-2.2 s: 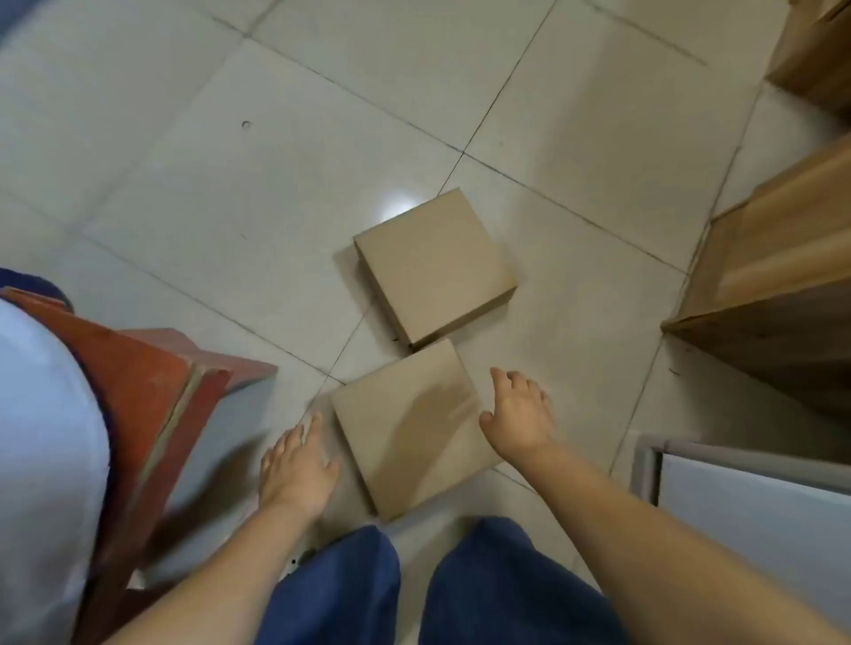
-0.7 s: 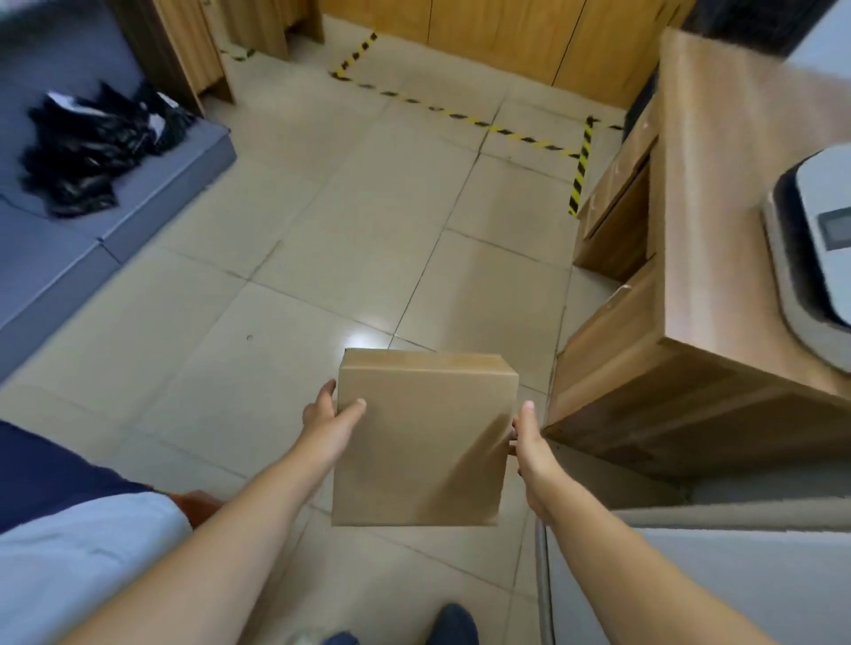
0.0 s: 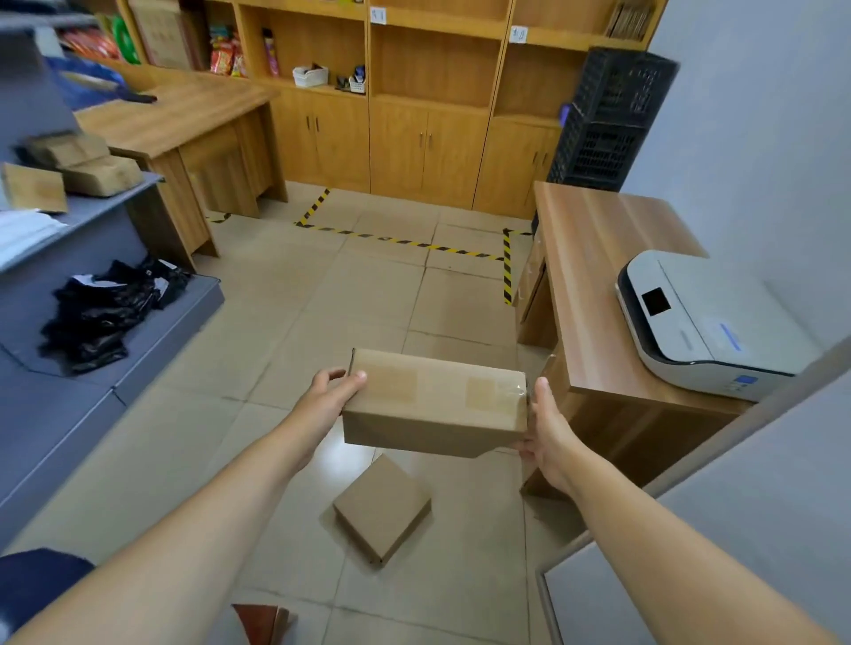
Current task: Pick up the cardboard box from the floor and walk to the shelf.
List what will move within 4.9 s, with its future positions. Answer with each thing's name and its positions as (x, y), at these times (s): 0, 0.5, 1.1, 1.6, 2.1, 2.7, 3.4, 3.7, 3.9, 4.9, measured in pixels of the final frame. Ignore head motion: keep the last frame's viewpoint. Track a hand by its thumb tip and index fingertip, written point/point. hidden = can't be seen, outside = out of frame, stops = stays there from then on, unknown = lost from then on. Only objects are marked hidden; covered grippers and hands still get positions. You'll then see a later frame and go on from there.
cardboard box with red sticker, labelled 菏泽: (436, 402) (407, 414) (416, 348) (419, 354) (422, 370) (379, 280) (473, 210) (489, 177) (486, 157) (435, 85)
left hand: (363, 368)/(352, 370) (323, 361)/(323, 377) (323, 400)/(286, 344) (300, 335)/(264, 279) (292, 403)/(315, 319) (309, 324)/(293, 291) (428, 245)/(415, 225) (449, 210)/(431, 189) (452, 194)/(430, 169) (412, 113)/(399, 93)
right hand: (542, 381)/(510, 396) (490, 383)/(490, 398) (503, 373)/(519, 348) (560, 334)/(563, 291) (568, 304)/(580, 270) (434, 350)/(505, 293) (491, 262)/(531, 220) (506, 224)/(539, 186) (502, 203)/(533, 168) (445, 117)/(472, 96)

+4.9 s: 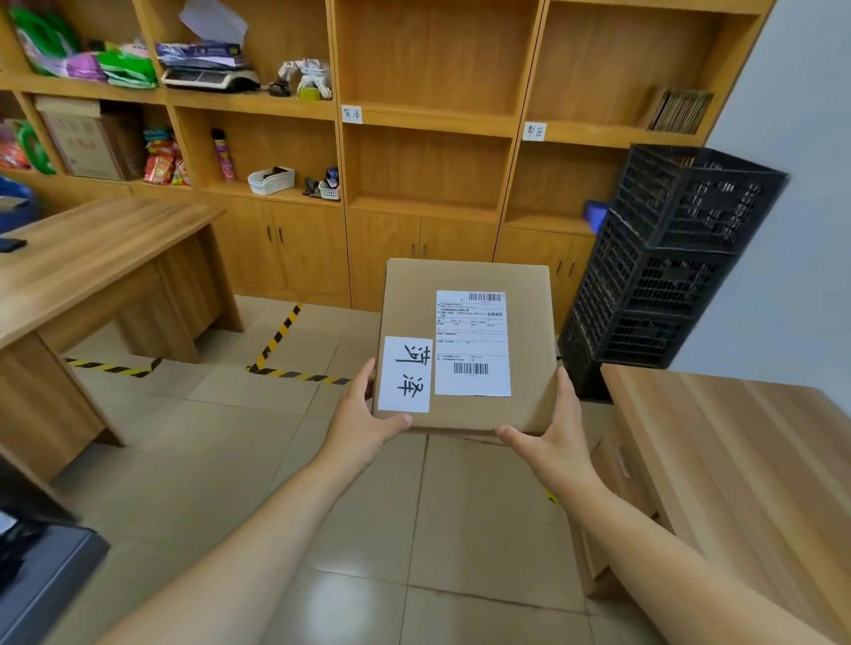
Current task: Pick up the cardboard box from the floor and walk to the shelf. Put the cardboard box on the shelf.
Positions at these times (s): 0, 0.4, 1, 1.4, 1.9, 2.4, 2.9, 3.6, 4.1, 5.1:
cardboard box with red sticker, labelled 菏泽: (465, 346) (428, 251) (379, 182) (350, 156) (367, 142) (371, 110) (360, 95) (355, 79) (357, 80) (367, 82)
left hand: (411, 418)/(376, 355) (390, 300)/(360, 264) (351, 217)/(344, 190) (325, 184)/(323, 166) (346, 167)/(345, 148) (354, 135)/(351, 117) (344, 120)/(343, 103) (341, 103)/(342, 87) (344, 90)/(346, 81) (346, 97)/(349, 81)
right hand: (495, 429)/(556, 363) (447, 305)/(491, 267) (393, 220)/(414, 193) (360, 190)/(381, 169) (375, 174)/(392, 157) (379, 138)/(394, 122) (368, 122)/(381, 105) (364, 104)/(373, 91) (368, 85)/(373, 84) (373, 94)/(378, 82)

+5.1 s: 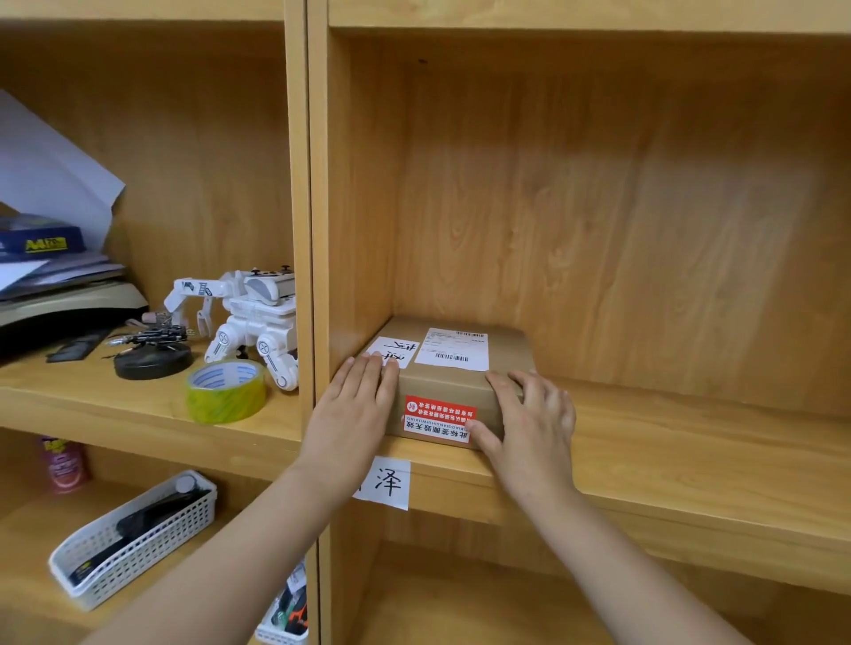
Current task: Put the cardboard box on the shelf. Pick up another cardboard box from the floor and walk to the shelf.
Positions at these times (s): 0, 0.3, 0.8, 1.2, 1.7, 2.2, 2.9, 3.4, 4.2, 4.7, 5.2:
cardboard box with red sticker, labelled 菏泽: (449, 379) (436, 376) (414, 388) (414, 388) hidden hidden hidden hidden hidden hidden hidden
left hand: (362, 427)/(378, 367) (396, 432)/(411, 371) (469, 551)/(509, 491) outside unknown
right hand: (471, 421)/(493, 374) (486, 432)/(514, 375) (564, 589)/(606, 518) outside unknown

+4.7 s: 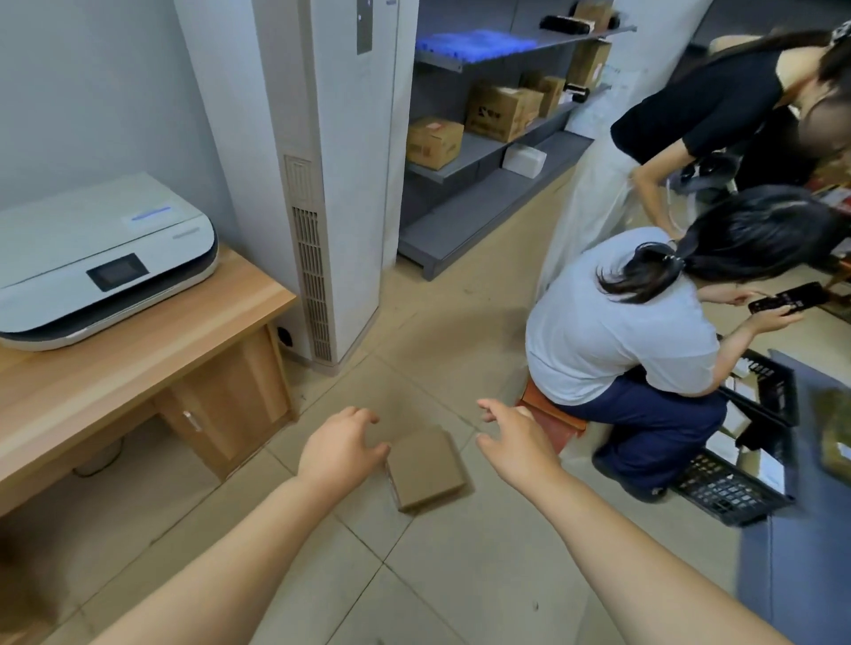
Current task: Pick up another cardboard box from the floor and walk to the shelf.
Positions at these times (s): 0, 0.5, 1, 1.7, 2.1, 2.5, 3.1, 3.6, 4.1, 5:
cardboard box labelled 枣庄: (424, 467) (424, 467) (424, 467) (424, 467) (419, 465) (418, 463) (409, 393) (410, 306) (402, 274) (377, 226)
left hand: (388, 437)/(376, 412) (434, 376)/(417, 368) (436, 395)/(418, 391) (407, 464)/(395, 459) (398, 472)/(389, 472) (403, 470)/(392, 472) (392, 399)/(362, 395) (385, 299)/(350, 302) (355, 268)/(332, 269) (376, 265)/(324, 240)
right hand: (481, 433)/(478, 398) (503, 362)/(493, 344) (492, 380)/(480, 370) (452, 446)/(445, 436) (443, 450)/(444, 443) (434, 451)/(439, 436) (436, 377)/(437, 358) (442, 265)/(440, 263) (449, 216)/(443, 238) (428, 210)/(429, 214)

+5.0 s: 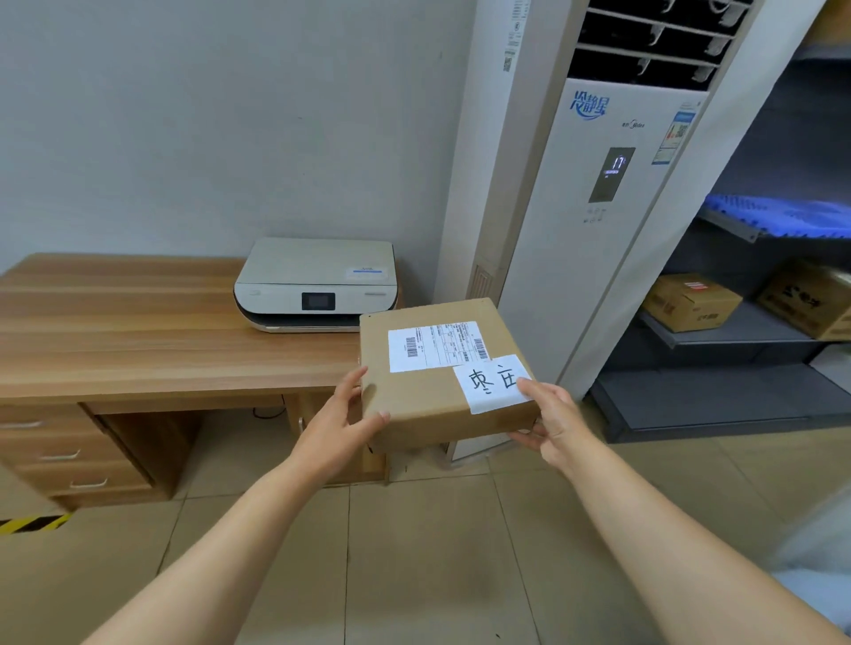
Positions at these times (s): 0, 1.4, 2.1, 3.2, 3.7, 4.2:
cardboard box labelled 枣庄: (445, 372) (322, 348) (230, 248) outside outside outside
left hand: (391, 411)/(368, 361) (246, 380)/(228, 334) (182, 304)/(144, 301) outside outside outside
right hand: (514, 384)/(525, 388) (398, 298)/(419, 286) (287, 285)/(301, 236) outside outside outside

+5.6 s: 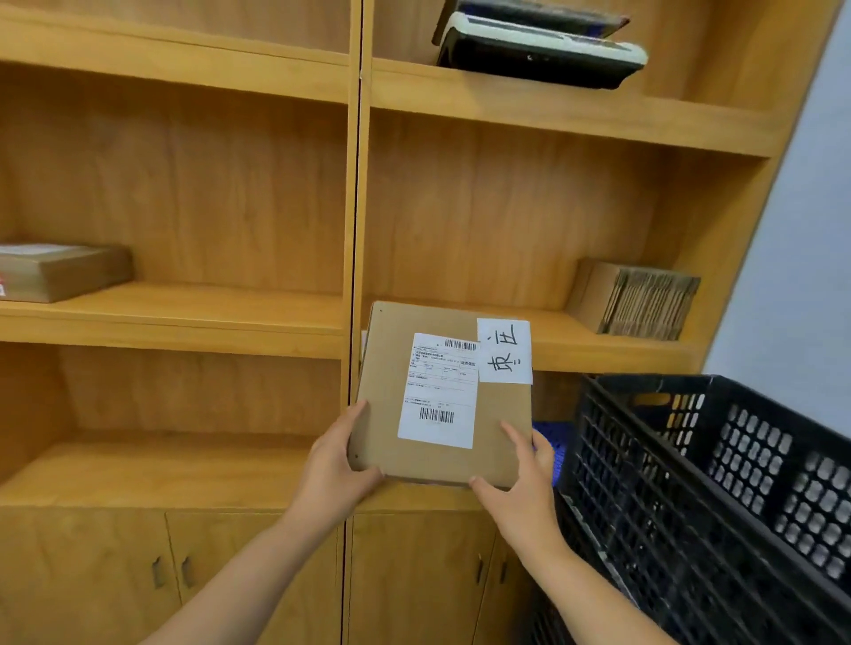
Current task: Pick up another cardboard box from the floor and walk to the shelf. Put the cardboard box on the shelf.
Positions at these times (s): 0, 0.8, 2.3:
cardboard box labelled 枣庄: (444, 395) (434, 305) (424, 285)
left hand: (382, 471)/(363, 399) (393, 352)/(392, 320) (377, 306)/(397, 273)
right hand: (472, 477)/(499, 419) (454, 361)/(471, 320) (456, 322)/(463, 278)

